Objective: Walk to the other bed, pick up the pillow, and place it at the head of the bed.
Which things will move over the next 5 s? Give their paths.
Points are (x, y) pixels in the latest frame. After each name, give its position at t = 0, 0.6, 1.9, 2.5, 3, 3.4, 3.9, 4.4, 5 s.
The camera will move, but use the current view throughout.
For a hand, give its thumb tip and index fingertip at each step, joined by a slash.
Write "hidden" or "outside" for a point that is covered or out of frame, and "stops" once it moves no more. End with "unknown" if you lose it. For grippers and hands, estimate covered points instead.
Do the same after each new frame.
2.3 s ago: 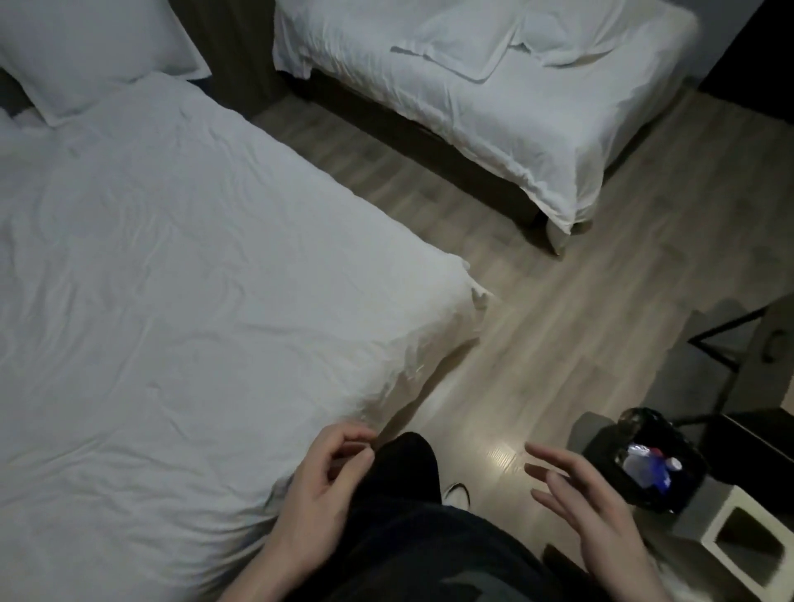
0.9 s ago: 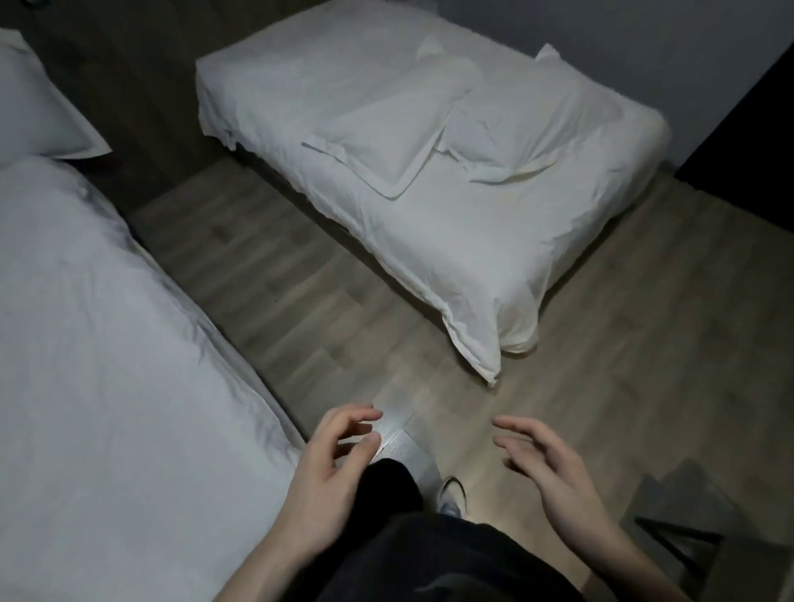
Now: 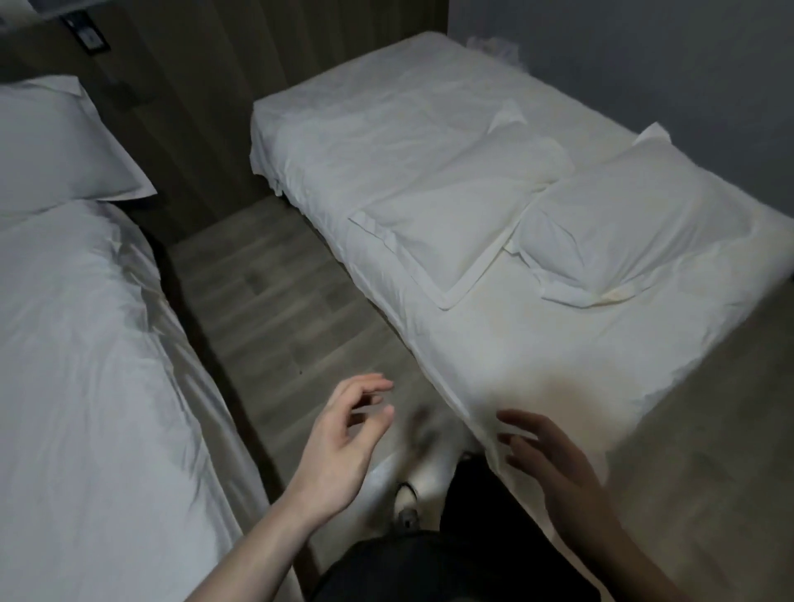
white pillow with yellow lettering: (462, 206) (462, 206) (473, 203) (433, 159) (411, 163) (374, 152) (329, 136) (272, 94) (234, 66)
left hand: (390, 406)/(396, 389) (401, 241)/(404, 231) (384, 215)/(383, 210) (405, 134)/(399, 120) (338, 84)/(330, 87) (258, 62)/(261, 81) (156, 42)/(166, 58) outside (142, 7)/(137, 36)
right hand: (512, 440)/(502, 418) (484, 251)/(475, 236) (451, 225)/(459, 244) (417, 114)/(418, 128) (412, 122)/(425, 97) (360, 64)/(363, 78) (291, 52)/(301, 62) outside/(254, 4) outside

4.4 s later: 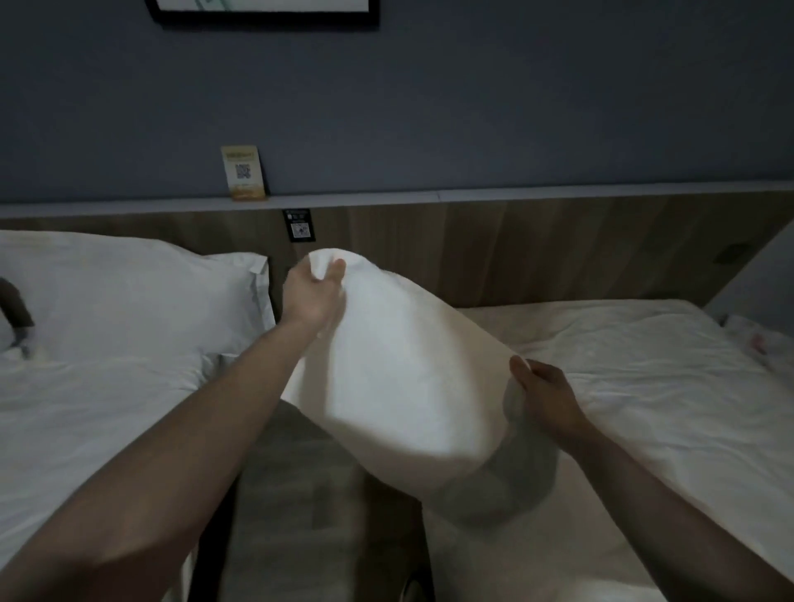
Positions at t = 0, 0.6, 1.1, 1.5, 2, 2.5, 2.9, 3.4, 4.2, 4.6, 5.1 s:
white pillow with yellow lettering: (465, 428) (426, 316) (422, 277) (435, 257) (484, 352) (504, 397) (488, 399) (495, 328) (491, 339) (487, 339) (483, 339)
left hand: (341, 257)/(336, 263) (352, 294)/(330, 301) (336, 276)/(337, 305) (406, 260)/(392, 257) (439, 365)/(439, 355) (432, 374)/(403, 378) (428, 380)/(404, 376) (439, 358)/(423, 339) (456, 320)/(432, 297) (465, 321)/(453, 325) (460, 325)/(447, 329)
right hand: (512, 362)/(518, 391) (459, 260)/(452, 265) (460, 219)/(446, 220) (428, 194)/(436, 213) (457, 376)/(479, 376) (498, 407)/(503, 409) (494, 349)/(502, 355) (517, 310)/(522, 306) (523, 317)/(525, 311) (550, 306)/(569, 310) (562, 296)/(560, 305)

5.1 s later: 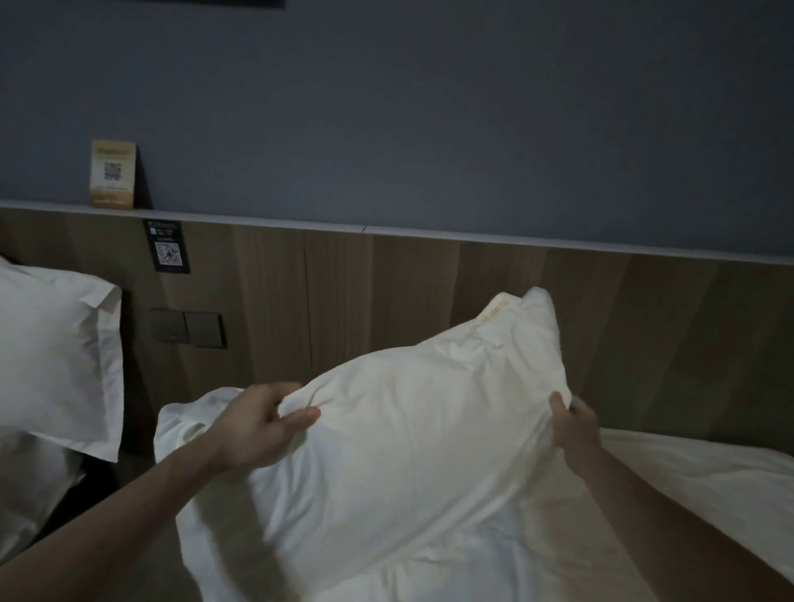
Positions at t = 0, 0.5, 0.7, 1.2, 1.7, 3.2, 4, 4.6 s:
white pillow with yellow lettering: (391, 453) (402, 315) (403, 335) (371, 516) (391, 519) (478, 427) (464, 422) (475, 358)
left hand: (320, 406)/(302, 415) (397, 388)/(359, 412) (459, 461)/(430, 481) (207, 448)/(164, 448) (217, 425)/(205, 428) (352, 380)/(348, 328) (370, 364)/(354, 355) (380, 317)/(381, 312)
right hand: (551, 396)/(547, 412) (450, 100)/(458, 125) (345, 129)/(361, 147) (325, 386)/(339, 399) (437, 439)/(468, 436) (511, 373)/(537, 393) (521, 361)/(536, 366) (557, 310)/(565, 322)

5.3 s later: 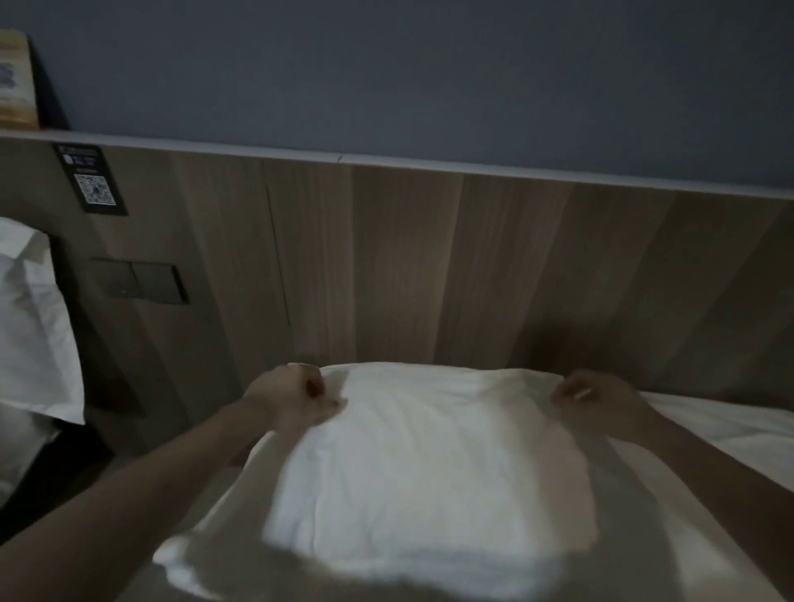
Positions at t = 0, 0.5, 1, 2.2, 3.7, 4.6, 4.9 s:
white pillow with yellow lettering: (447, 478) (432, 454) (464, 340) (460, 364) (457, 352) (448, 352) (449, 347)
left hand: (346, 407)/(319, 404) (334, 401)/(316, 396) (340, 327)/(321, 325) (343, 276)/(335, 267) (327, 318)/(324, 329) (327, 250)/(322, 224) (320, 245)/(315, 254)
right hand: (552, 404)/(563, 405) (556, 374)/(565, 399) (605, 318)/(605, 339) (557, 287)/(561, 295) (626, 365)/(622, 372) (556, 280)/(572, 258) (560, 251)/(555, 262)

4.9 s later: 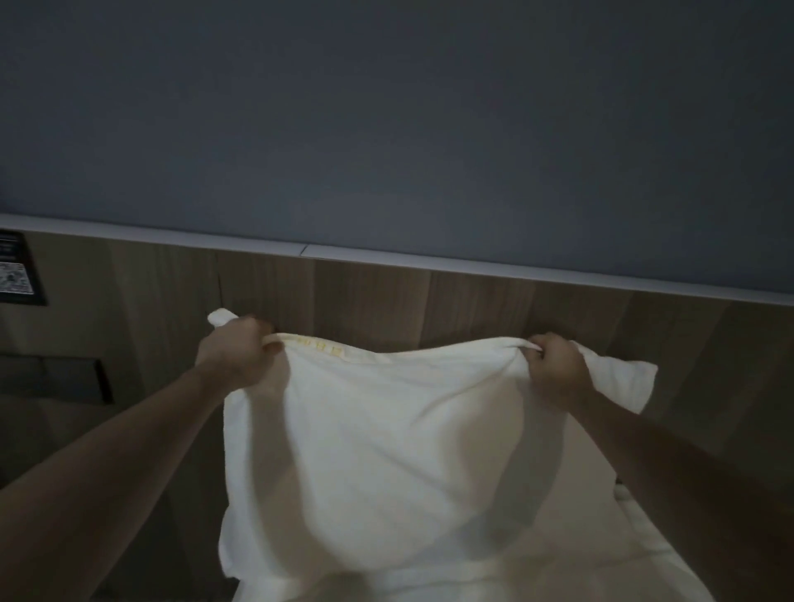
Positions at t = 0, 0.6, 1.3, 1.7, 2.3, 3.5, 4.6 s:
white pillow with yellow lettering: (419, 459) (410, 440) (412, 447) (411, 448) (410, 444) (419, 453) (421, 457)
left hand: (275, 342)/(269, 353) (265, 320)/(263, 312) (296, 460)/(285, 392) (252, 492)/(243, 426) (270, 495)/(248, 429) (300, 428)/(291, 366) (244, 378)/(241, 387)
right hand: (529, 347)/(525, 357) (531, 342)/(536, 335) (494, 430)/(502, 394) (579, 464)/(616, 464) (564, 518)/(554, 516) (572, 338)/(581, 342) (509, 387)/(506, 392)

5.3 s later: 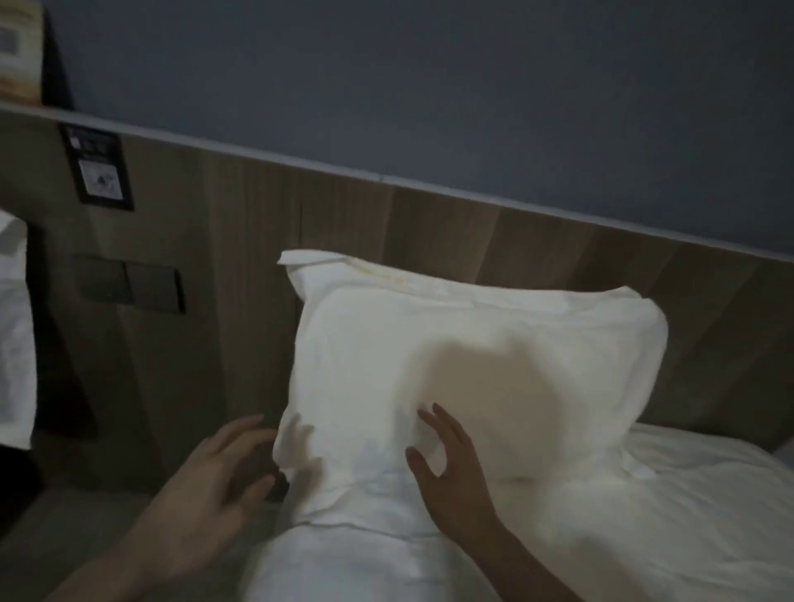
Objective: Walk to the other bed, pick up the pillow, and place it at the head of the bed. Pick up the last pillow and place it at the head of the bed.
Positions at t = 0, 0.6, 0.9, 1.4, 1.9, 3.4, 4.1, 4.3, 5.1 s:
left hand: (269, 482)/(279, 441) outside outside unknown
right hand: (412, 453)/(419, 416) (223, 560)/(221, 499) (58, 596)/(111, 496) unknown

